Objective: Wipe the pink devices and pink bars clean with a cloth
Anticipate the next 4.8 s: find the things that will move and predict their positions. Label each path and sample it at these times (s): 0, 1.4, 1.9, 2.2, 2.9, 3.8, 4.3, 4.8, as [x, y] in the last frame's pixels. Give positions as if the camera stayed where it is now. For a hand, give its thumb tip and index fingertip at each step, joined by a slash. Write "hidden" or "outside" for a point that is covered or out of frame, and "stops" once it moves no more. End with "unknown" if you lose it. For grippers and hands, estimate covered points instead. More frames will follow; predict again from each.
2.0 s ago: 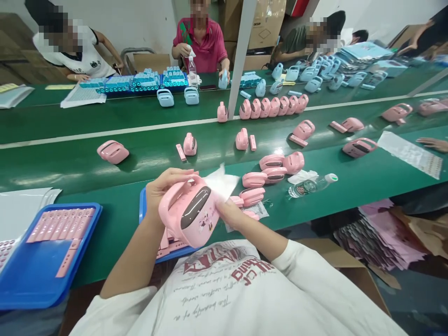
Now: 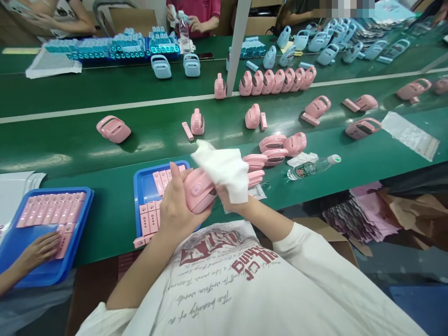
white cloth: [224, 169] [210, 158] [222, 178] [245, 180] [248, 183] [235, 164] [206, 160] [229, 154]
pink device with handle: [199, 189] [190, 179] [156, 166] [124, 155] hidden [128, 130] stops
pink bar: [158, 183] [158, 183] [158, 183] [158, 183] [158, 183] [160, 177] [192, 188] [185, 184]
left hand: [213, 203]/[173, 158] [191, 188]/[187, 172] [165, 172]/[148, 164] [135, 161]/[113, 155] unknown
right hand: [212, 169]/[207, 174] [199, 164]/[195, 163] [220, 174]/[218, 178] [244, 172]/[240, 174] [250, 172]/[249, 176] [236, 164]/[229, 165] [190, 170]/[188, 161] [232, 148]/[225, 147]

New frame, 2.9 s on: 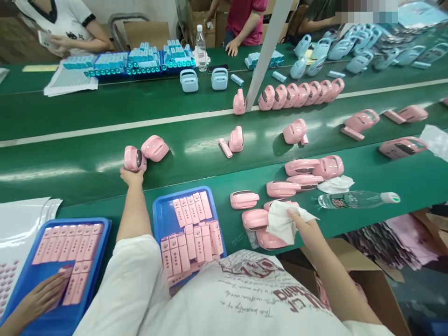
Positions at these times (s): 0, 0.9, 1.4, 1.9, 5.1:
white cloth: [284, 220] [277, 206] [247, 206] [271, 195] hidden
pink device with handle: [155, 148] [155, 148] [155, 148] [155, 148] [265, 305]
pink bar: [178, 213] [193, 225] [250, 266] [250, 273] [210, 215]
right hand: [287, 209]/[283, 209] [281, 210]/[265, 203] [231, 221]/[226, 207] [279, 193]/[263, 184] unknown

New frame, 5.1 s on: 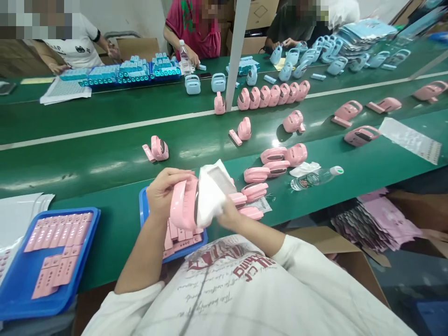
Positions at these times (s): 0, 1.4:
pink device with handle: [186, 205] [206, 208]
left hand: [193, 183]/[191, 178] [212, 227]/[188, 188]

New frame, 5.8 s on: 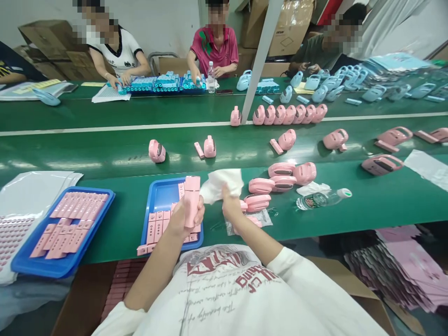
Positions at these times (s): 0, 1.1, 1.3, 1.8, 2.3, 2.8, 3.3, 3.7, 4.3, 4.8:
white cloth: [221, 185] [201, 198] [196, 201] [232, 198] [252, 204] [255, 204] [234, 188] [223, 199] [232, 202] [208, 207]
pink device with handle: hidden [228, 192] [228, 192] [228, 192] [228, 192] [226, 190] [211, 191] [201, 201] [204, 202] [222, 188]
pink bar: hidden [187, 190] [170, 183] [152, 150] [157, 144] [173, 144] stops
left hand: [190, 198]/[201, 207] [186, 189]/[202, 199] [184, 186]/[196, 196] [178, 179]/[190, 183] [162, 146]/[161, 146] [221, 189]/[223, 182] [211, 175]/[208, 174] [207, 183]/[198, 181] [213, 184]/[204, 179] [208, 181]/[206, 175]

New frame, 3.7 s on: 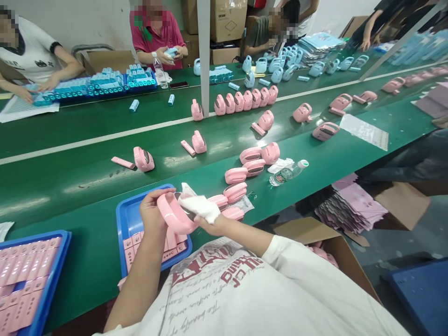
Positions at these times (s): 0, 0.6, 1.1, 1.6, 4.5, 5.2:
white cloth: [198, 204] [207, 206] [185, 217] [208, 178] [253, 194] [238, 190]
pink device with handle: [176, 213] [178, 216] [195, 193] [189, 201] hidden [125, 164]
left hand: [177, 193]/[167, 194] [182, 193]/[171, 190] [176, 192]/[174, 184] [188, 209]/[180, 190] unknown
right hand: [196, 219]/[179, 200] [202, 216]/[185, 201] [212, 182]/[201, 183] [217, 167]/[194, 179] [258, 184]/[255, 186] [247, 178]/[242, 180]

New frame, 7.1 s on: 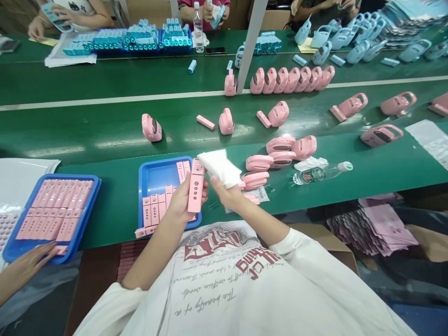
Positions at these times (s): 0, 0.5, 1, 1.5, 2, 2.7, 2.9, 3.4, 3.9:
white cloth: [221, 167] [224, 192] [238, 181] [237, 183] [200, 181] [265, 183] [261, 183] [257, 174] [227, 171]
pink bar: [195, 186] [150, 156] [153, 130] stops
pink bar: [181, 172] [181, 172] [181, 172] [173, 167] hidden hidden hidden [210, 169] [209, 174]
left hand: [192, 169]/[204, 173] [153, 150]/[156, 152] [177, 162]/[175, 162] [175, 166]/[180, 165] [180, 164]/[208, 174] unknown
right hand: [210, 175]/[204, 171] [223, 186]/[219, 185] [244, 172]/[240, 173] [249, 171]/[244, 171] [188, 208]/[185, 194] [280, 172]/[274, 172] [277, 172]/[270, 171] [269, 166]/[260, 164] [229, 177]/[220, 170]

